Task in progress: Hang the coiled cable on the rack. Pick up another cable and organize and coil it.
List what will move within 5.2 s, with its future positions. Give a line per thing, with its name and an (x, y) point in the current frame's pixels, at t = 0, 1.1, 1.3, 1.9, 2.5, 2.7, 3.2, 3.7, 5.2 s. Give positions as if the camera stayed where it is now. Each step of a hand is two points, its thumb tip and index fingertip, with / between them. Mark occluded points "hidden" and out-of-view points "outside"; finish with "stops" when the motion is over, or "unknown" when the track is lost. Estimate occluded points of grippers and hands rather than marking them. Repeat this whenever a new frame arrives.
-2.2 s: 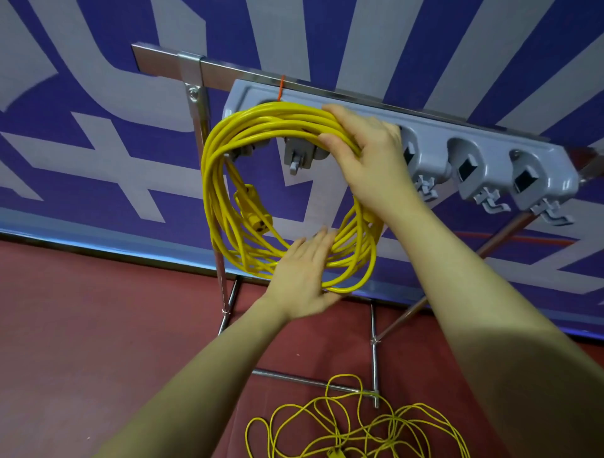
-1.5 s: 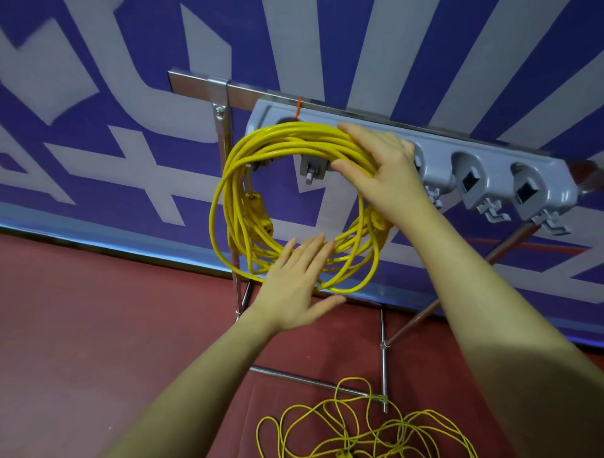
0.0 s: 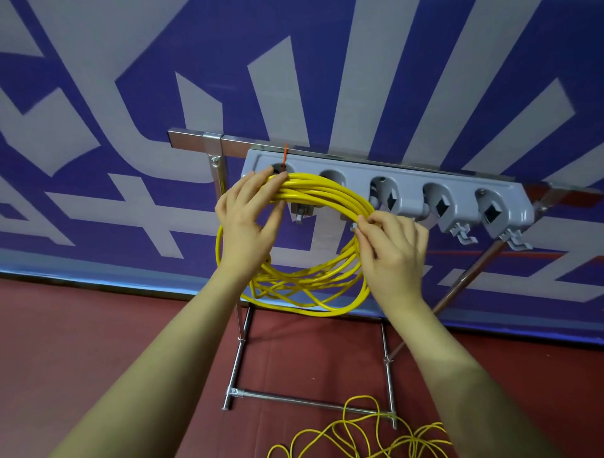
loose yellow extension cord with multi-socket end: (363, 438) (363, 438) (363, 438) (363, 438) (363, 438) outside outside outside outside
left hand: (282, 199)/(281, 172) (296, 285)/(301, 251) (329, 347)/(334, 319) (346, 438)/(342, 434) outside outside outside outside/(342, 454) (303, 443)/(286, 410)
right hand: (361, 224)/(362, 221) (381, 291)/(382, 265) (391, 340)/(386, 318) (373, 436)/(369, 431) outside outside outside outside (335, 447)/(330, 452)

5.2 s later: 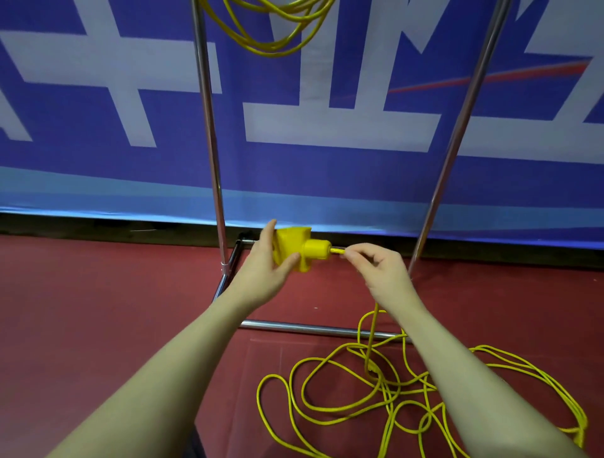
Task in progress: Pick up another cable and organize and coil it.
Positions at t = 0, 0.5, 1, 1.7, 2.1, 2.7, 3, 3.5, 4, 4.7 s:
loose yellow extension cord with multi-socket end: (387, 382) (380, 401) (381, 430) (375, 342) (370, 325) (365, 337) (351, 347) (343, 362) (343, 382) (343, 369)
left hand: (299, 252)/(274, 216) (334, 269)/(322, 248) (258, 265)/(254, 259) (267, 216)/(270, 227) (294, 241)/(292, 252) (286, 247)/(284, 258) (249, 227)/(254, 230) (233, 203)/(234, 224) (221, 224)/(220, 234) (255, 234)/(261, 239)
right hand: (346, 253)/(340, 256) (337, 255)/(334, 257) (354, 243)/(345, 249) (349, 262)/(348, 271) (313, 251)/(311, 254) (319, 244)/(318, 243) (300, 256)/(302, 264) (305, 219)/(304, 225) (304, 267)/(304, 274) (308, 261)/(307, 269)

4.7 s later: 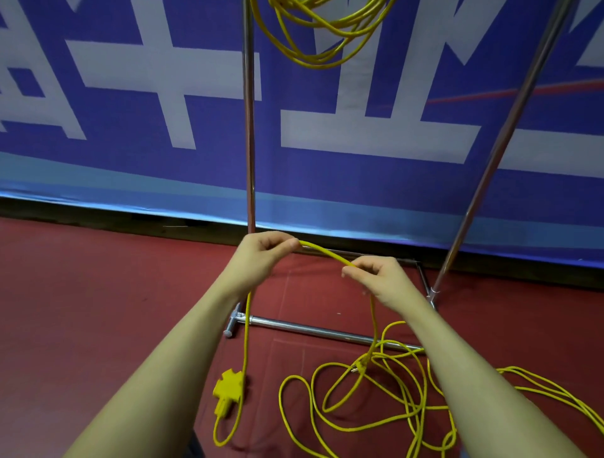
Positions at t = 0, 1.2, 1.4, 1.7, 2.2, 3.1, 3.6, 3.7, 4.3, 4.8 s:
loose yellow extension cord with multi-socket end: (382, 378) (400, 381) (399, 380) (392, 384) (387, 378) (387, 381) (389, 379) (390, 379) (389, 379) (381, 381)
left hand: (295, 239)/(301, 244) (289, 240)/(291, 250) (314, 251)/(313, 264) (315, 240)/(316, 248) (300, 246)/(299, 255) (300, 220)/(306, 228) (333, 255)/(330, 269) (332, 247)/(329, 260) (318, 255)/(319, 265) (296, 239)/(293, 254)
right hand: (343, 268)/(342, 276) (377, 267)/(376, 271) (370, 257)/(368, 264) (360, 265)/(362, 272) (367, 253)/(367, 265) (372, 261)/(368, 272) (354, 257)/(355, 261) (349, 257)/(352, 264) (354, 264)/(355, 270) (367, 276)/(364, 284)

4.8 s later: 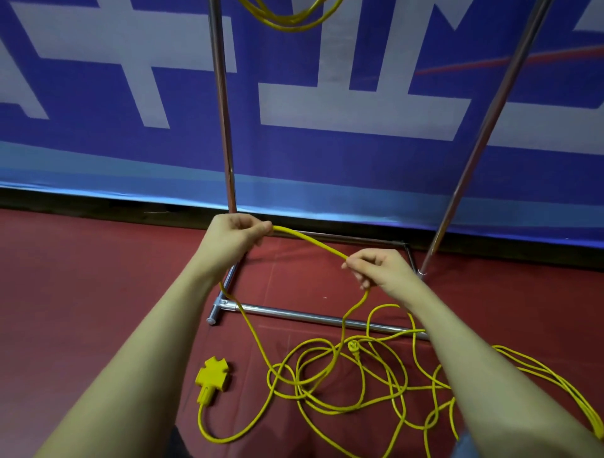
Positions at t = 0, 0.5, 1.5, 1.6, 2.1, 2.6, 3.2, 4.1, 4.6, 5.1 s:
loose yellow extension cord with multi-socket end: (359, 370) (363, 369) (365, 369) (369, 372) (374, 369) (371, 365) (368, 363) (367, 361) stops
left hand: (269, 223)/(266, 239) (308, 231)/(307, 243) (300, 247)/(305, 263) (314, 248)/(317, 264) (283, 228)/(284, 240) (308, 238)/(297, 250) (284, 234)/(279, 252) (269, 221)/(271, 229) (280, 221)/(283, 238) (273, 214)/(275, 232)
right hand: (347, 261)/(343, 269) (330, 248)/(326, 258) (350, 239)/(346, 251) (345, 239)/(342, 250) (368, 250)/(376, 270) (353, 238)/(367, 263) (367, 239)/(362, 240) (373, 224)/(380, 250) (355, 232)/(351, 238) (354, 255)/(360, 255)

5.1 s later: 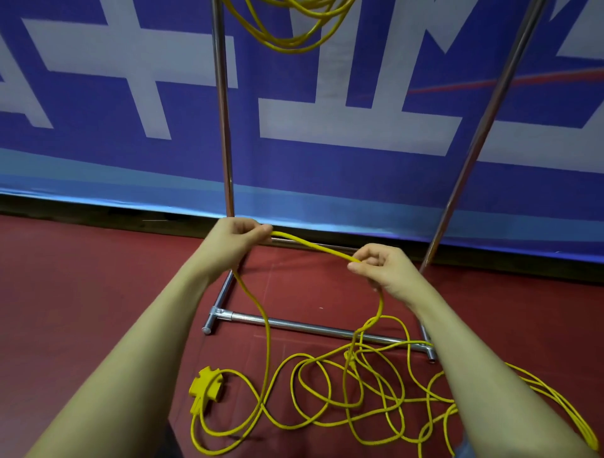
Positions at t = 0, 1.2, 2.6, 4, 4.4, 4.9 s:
loose yellow extension cord with multi-socket end: (357, 370) (359, 374) (364, 385) stops
left hand: (270, 225)/(272, 243) (275, 250)/(273, 258) (306, 268)/(299, 278) (289, 237)/(287, 258) (283, 229)/(286, 239) (305, 254)/(300, 270)
right hand: (348, 266)/(354, 267) (355, 266)/(358, 269) (342, 261)/(352, 278) (358, 250)/(352, 260) (356, 263)/(356, 275) (341, 258)/(340, 265)

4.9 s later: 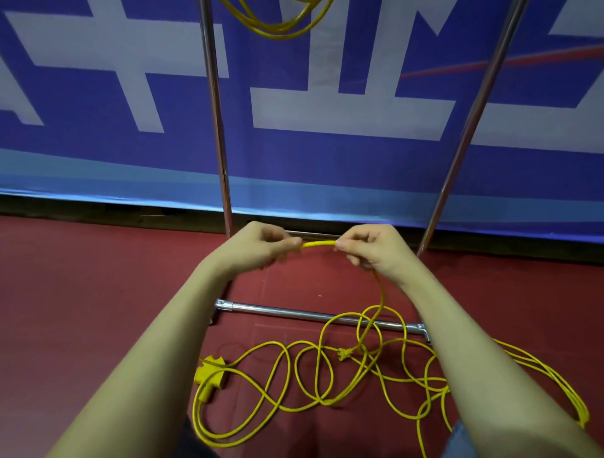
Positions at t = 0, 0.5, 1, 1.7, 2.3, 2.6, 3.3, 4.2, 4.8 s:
left hand: (300, 239)/(296, 255) (274, 216)/(271, 232) (305, 227)/(307, 242) (284, 235)/(284, 247) (254, 221)/(251, 238) (295, 241)/(293, 256) (269, 222)/(277, 235) (251, 222)/(264, 229) (295, 225)/(301, 237)
right hand: (336, 242)/(335, 250) (362, 246)/(361, 256) (355, 229)/(359, 246) (332, 239)/(334, 251) (347, 254)/(350, 258) (321, 253)/(326, 257) (348, 241)/(344, 254) (361, 239)/(364, 260) (339, 244)/(339, 264)

